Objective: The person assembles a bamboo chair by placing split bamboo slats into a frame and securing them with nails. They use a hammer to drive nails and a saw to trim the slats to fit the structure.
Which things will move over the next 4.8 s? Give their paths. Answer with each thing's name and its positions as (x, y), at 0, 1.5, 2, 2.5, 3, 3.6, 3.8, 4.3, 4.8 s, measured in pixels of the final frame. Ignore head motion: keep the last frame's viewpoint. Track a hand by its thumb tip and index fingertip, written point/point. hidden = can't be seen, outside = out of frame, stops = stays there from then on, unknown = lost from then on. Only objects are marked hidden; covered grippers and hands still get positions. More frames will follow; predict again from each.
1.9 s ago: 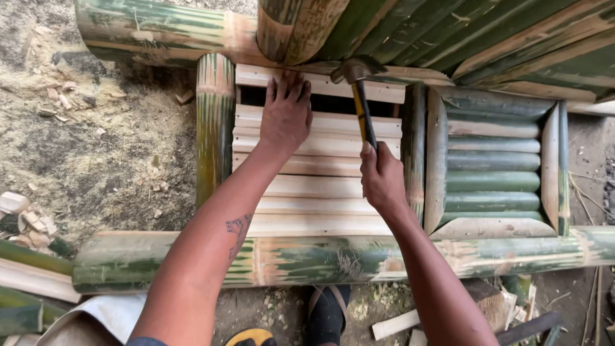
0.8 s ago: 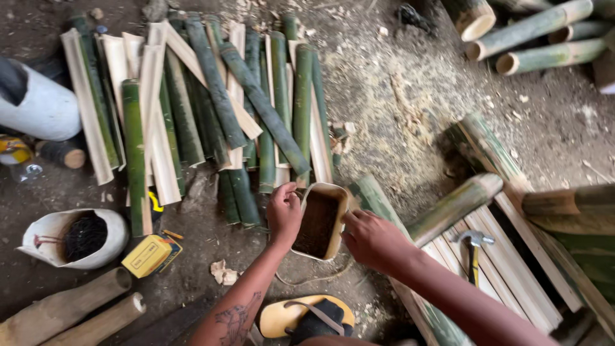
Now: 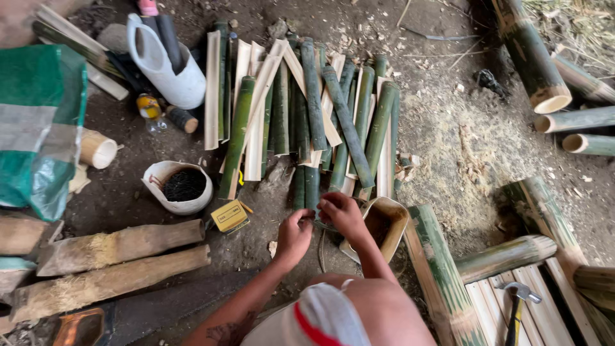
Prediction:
dark green split bamboo slat: (348, 125) (348, 125) (357, 108) (368, 120) (368, 120) (355, 111) (355, 114) (366, 112) (373, 127)
blue-green split bamboo slat: (313, 93) (313, 93) (313, 93) (313, 93) (313, 93) (320, 94) (309, 102) (298, 113) (298, 113)
wide bamboo slat, cream inside and green outside: (310, 183) (315, 154) (306, 153) (304, 152) (286, 130) (296, 130) stops
pale grooved bamboo slat: hidden hidden (343, 87) (342, 89) (348, 96) (376, 94) (376, 94) (386, 106) (404, 136)
left hand: (308, 219)/(311, 213) (279, 138)/(276, 130) (264, 147)/(260, 134) (311, 180)/(295, 163) (285, 149)/(283, 156) (332, 137)/(341, 110) (323, 148)/(334, 121) (329, 148)/(322, 140) (333, 159)/(325, 154)
right hand: (323, 201)/(322, 198) (293, 169)/(311, 141) (346, 163)/(342, 151) (337, 169)/(344, 150) (343, 148)/(344, 139) (367, 161)/(370, 147) (362, 161)/(365, 148) (367, 172)/(375, 139) (372, 179)/(387, 157)

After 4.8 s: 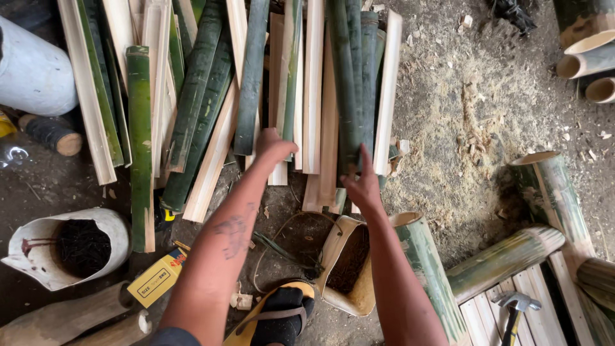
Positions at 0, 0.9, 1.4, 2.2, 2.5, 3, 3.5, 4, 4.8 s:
narrow pale bamboo slat with green back: (287, 77) (389, 121) outside outside (568, 343) (559, 338) (558, 336) outside outside
left hand: (294, 148)/(283, 139) (342, 243)/(330, 242) (469, 334)/(484, 300) (542, 282)/(566, 272) (543, 301)/(566, 280) outside outside outside outside
right hand: (347, 177)/(367, 142) (362, 188)/(360, 188) (478, 332)/(461, 315) outside outside outside outside outside outside

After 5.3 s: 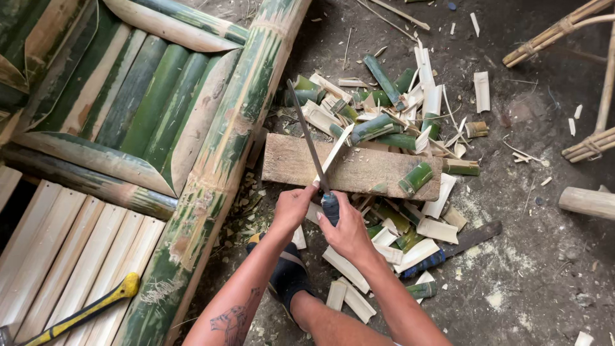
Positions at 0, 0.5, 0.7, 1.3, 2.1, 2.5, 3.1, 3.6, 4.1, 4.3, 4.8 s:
narrow pale bamboo slat with green back: (312, 187) (309, 201) (307, 207) (318, 185) (314, 198) (278, 242) outside (25, 258) (2, 270) (4, 267) (8, 270)
machete with blue wrapped handle: (314, 159) (318, 154) (324, 145) (325, 126) (321, 147) (319, 154) (286, 137) stops
left hand: (315, 184)/(311, 207) (298, 230)/(291, 236) (290, 248)/(287, 248) (289, 246)/(287, 245) (289, 246)/(287, 243) (295, 227)/(294, 246) outside/(39, 264) (29, 278)/(49, 271) outside (1, 344)/outside outside
right hand: (321, 216)/(329, 197) (322, 212)/(332, 198) (325, 214)/(337, 202) (329, 208)/(338, 195) (330, 207)/(337, 194) (325, 204)/(337, 187) (116, 274)/(96, 240) (59, 214)/(31, 213) (44, 205)/(28, 203) (43, 195)/(39, 194) (62, 220)/(40, 201)

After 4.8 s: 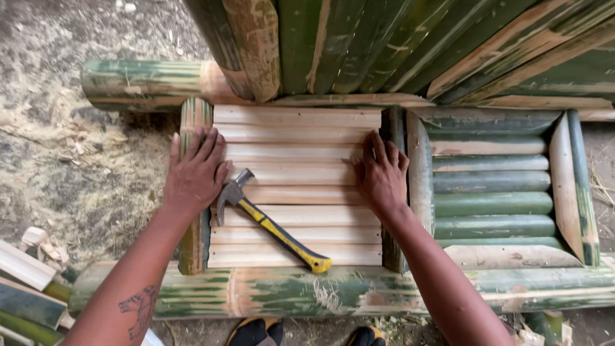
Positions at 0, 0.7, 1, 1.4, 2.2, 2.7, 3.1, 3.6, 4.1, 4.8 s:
claw hammer with yellow and black handle: (269, 227) (272, 206) (163, 290) outside (337, 257) (422, 175) (422, 170) (438, 172) (426, 165) (424, 163)
narrow pale bamboo slat with green back: (296, 135) (310, 137) stops
left hand: (227, 162)/(220, 135) (236, 200)/(231, 180) (124, 336)/(123, 328) (183, 333)/(184, 328) (291, 222)/(294, 215) (380, 134)/(382, 131) (384, 137)/(387, 136) (384, 137)/(384, 137) (367, 138)/(382, 121) (365, 142)/(381, 116)
right hand: (357, 162)/(369, 139) (296, 241)/(295, 213) (199, 323)/(207, 306) outside (358, 295)/(358, 300) (424, 203)/(427, 213) (422, 202)/(423, 212) (432, 200)/(432, 202) (426, 199)/(430, 210) (423, 194)/(426, 207)

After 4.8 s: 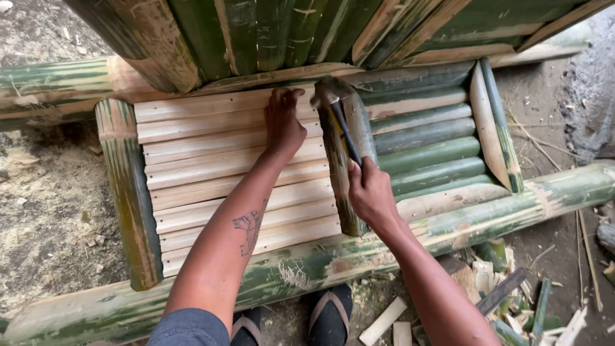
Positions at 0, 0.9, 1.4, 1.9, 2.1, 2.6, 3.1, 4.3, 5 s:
claw hammer with yellow and black handle: (344, 133) (136, 340) outside outside outside (130, 201) (151, 169) (91, 169) (128, 156)
left hand: (292, 121)/(301, 92) (95, 271)/(80, 257) outside outside outside (90, 180)/(98, 179) (139, 134)/(136, 133) (206, 169)/(182, 137) (201, 167)/(180, 134)
right hand: (350, 163)/(356, 175) (218, 309)/(252, 302) outside outside outside (180, 209)/(208, 217) (191, 191)/(209, 199) (156, 191)/(169, 186) (181, 173)/(204, 177)

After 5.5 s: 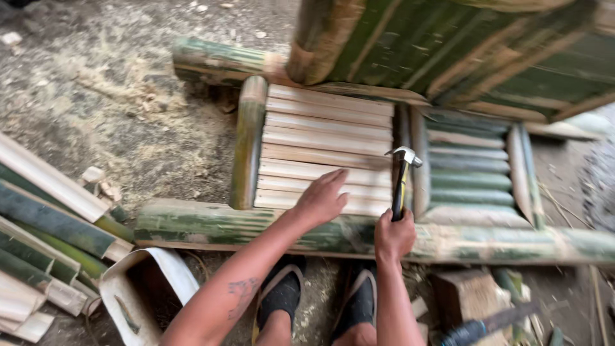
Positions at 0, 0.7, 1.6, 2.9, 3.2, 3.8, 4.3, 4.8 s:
claw hammer with yellow and black handle: (401, 185) (453, 216) stops
dark green split bamboo slat: (48, 213) (48, 213) (19, 222) (386, 188) (387, 196) (402, 195) (410, 190) (409, 209)
left hand: (346, 194)/(344, 169) (238, 254)/(237, 248) (114, 243)/(80, 263) (375, 168)/(361, 170) (377, 168)/(363, 174) (382, 227)/(394, 214) (379, 241)/(401, 220) (388, 265)/(396, 238)
right hand: (389, 209)/(403, 205) (242, 263)/(239, 250) (78, 324)/(79, 318) (379, 252)/(400, 231) (379, 265)/(399, 239) (387, 271)/(399, 253) (388, 274)/(398, 257) (412, 303)/(410, 277)

